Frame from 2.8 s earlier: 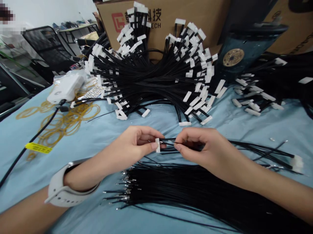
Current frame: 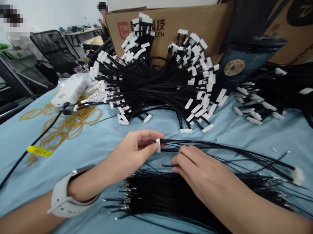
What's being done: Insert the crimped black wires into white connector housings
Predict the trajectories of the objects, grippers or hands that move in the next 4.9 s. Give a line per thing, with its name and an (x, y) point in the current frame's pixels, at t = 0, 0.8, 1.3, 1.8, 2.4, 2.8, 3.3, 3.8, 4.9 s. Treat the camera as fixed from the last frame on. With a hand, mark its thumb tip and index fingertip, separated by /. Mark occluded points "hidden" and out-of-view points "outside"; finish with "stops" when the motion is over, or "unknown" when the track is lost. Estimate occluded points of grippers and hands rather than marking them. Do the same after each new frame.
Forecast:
white connector housing with black wires: (158, 145) (158, 149) (157, 150) (160, 152) stops
crimped black wire: (170, 166) (172, 156) (170, 156) (170, 156) (170, 156) (169, 156) stops
left hand: (162, 144)/(166, 139) (163, 147)/(165, 136) (162, 148)/(164, 136) (165, 150)/(168, 138) (165, 150)/(167, 137) (165, 149)/(166, 136) (164, 150)/(167, 137) (163, 151)/(166, 137) (166, 152)/(169, 139)
right hand: (182, 165)/(177, 172) (181, 155)/(177, 164) (183, 157)/(177, 162) (179, 155)/(174, 160) (180, 154)/(174, 159) (179, 156)/(172, 160) (176, 157)/(172, 161) (175, 155)/(171, 160) (176, 158)/(171, 163)

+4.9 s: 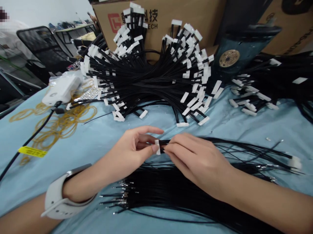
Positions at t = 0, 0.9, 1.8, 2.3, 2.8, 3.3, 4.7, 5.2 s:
crimped black wire: hidden (175, 161) (173, 151) (173, 152) (171, 152) (170, 152) (169, 154) (169, 158)
left hand: (162, 147)/(165, 134) (161, 147)/(161, 141) (160, 147)/(160, 140) (160, 147)/(160, 139) (161, 150)/(161, 142) (160, 151)/(161, 143) (162, 153)/(162, 145) (161, 155)/(162, 146)
right hand: (172, 152)/(168, 158) (185, 161)/(185, 168) (179, 152)/(180, 163) (179, 153)/(180, 164) (177, 155)/(177, 165) (177, 156)/(177, 165) (172, 158)/(174, 165) (172, 159)/(169, 146)

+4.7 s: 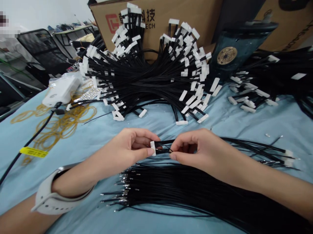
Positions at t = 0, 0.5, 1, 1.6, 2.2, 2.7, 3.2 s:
crimped black wire: (168, 152) (168, 155) (168, 156) (166, 156) (163, 150) stops
left hand: (160, 151)/(161, 143) (160, 153)/(161, 144) (161, 154)/(161, 145) (161, 153)/(163, 145) (159, 154)/(162, 145) (160, 152)/(166, 144) (161, 152)/(168, 140)
right hand: (171, 155)/(173, 162) (171, 156)/(168, 144) (172, 155)/(169, 142) (169, 156)/(166, 140) (167, 150)/(162, 153) (166, 151)/(163, 157) (165, 149)/(160, 150)

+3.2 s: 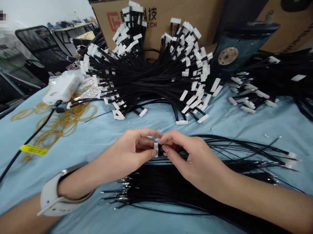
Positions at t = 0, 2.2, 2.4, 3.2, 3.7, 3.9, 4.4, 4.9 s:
white connector housing with black wires: (156, 150) (144, 137) (145, 141) (150, 150) (151, 151) (151, 152) (151, 150) (151, 149)
crimped black wire: hidden hidden hidden (168, 163) (176, 158) (174, 154) stops
left hand: (161, 151)/(168, 140) (152, 133)/(144, 148) (154, 138)/(155, 141) (157, 150)/(156, 148) (156, 153)/(157, 149) (157, 151)/(158, 149) stops
right hand: (165, 148)/(161, 149) (228, 102)/(223, 102) (160, 191)/(162, 183) (172, 164)/(174, 176) (181, 163)/(182, 172) (178, 153)/(184, 165) (180, 157)/(182, 167) (179, 158)/(182, 171)

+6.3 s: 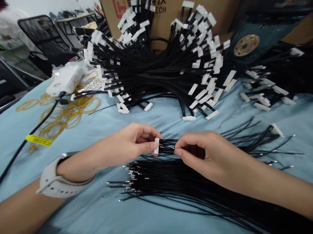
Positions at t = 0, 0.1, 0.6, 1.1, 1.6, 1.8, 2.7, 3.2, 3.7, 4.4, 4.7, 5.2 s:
right hand: (180, 150)/(183, 165) (180, 150)/(181, 165) (180, 150)/(181, 165) (178, 150)/(178, 164) (177, 151)/(179, 161) (176, 152)/(180, 161) (172, 152)/(174, 160) (175, 142)/(177, 151) (176, 148)/(175, 154) (175, 148)/(175, 157) (174, 147)/(176, 159) (174, 148)/(178, 161)

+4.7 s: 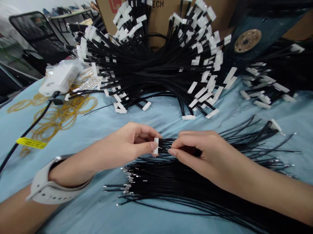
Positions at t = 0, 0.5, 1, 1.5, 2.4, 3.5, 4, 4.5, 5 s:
crimped black wire: (166, 150) (168, 150) (166, 149) (166, 151) (164, 147) (164, 142) hidden hidden hidden
crimped black wire: hidden hidden hidden hidden hidden hidden (167, 165) (172, 152) (183, 143)
left hand: (161, 146)/(165, 145) (162, 147)/(164, 145) (161, 146)/(164, 144) (161, 146)/(165, 145) (163, 147)/(167, 146) (163, 143)/(165, 143) (163, 144)/(164, 142) (163, 142)/(164, 140) (161, 141)/(162, 139)
right hand: (173, 148)/(176, 160) (174, 149)/(178, 162) (174, 150)/(177, 162) (172, 152)/(174, 162) (170, 149)/(175, 159) (183, 150)/(171, 152) (179, 164)/(174, 172) (183, 152)/(184, 161) (193, 145)/(192, 155)

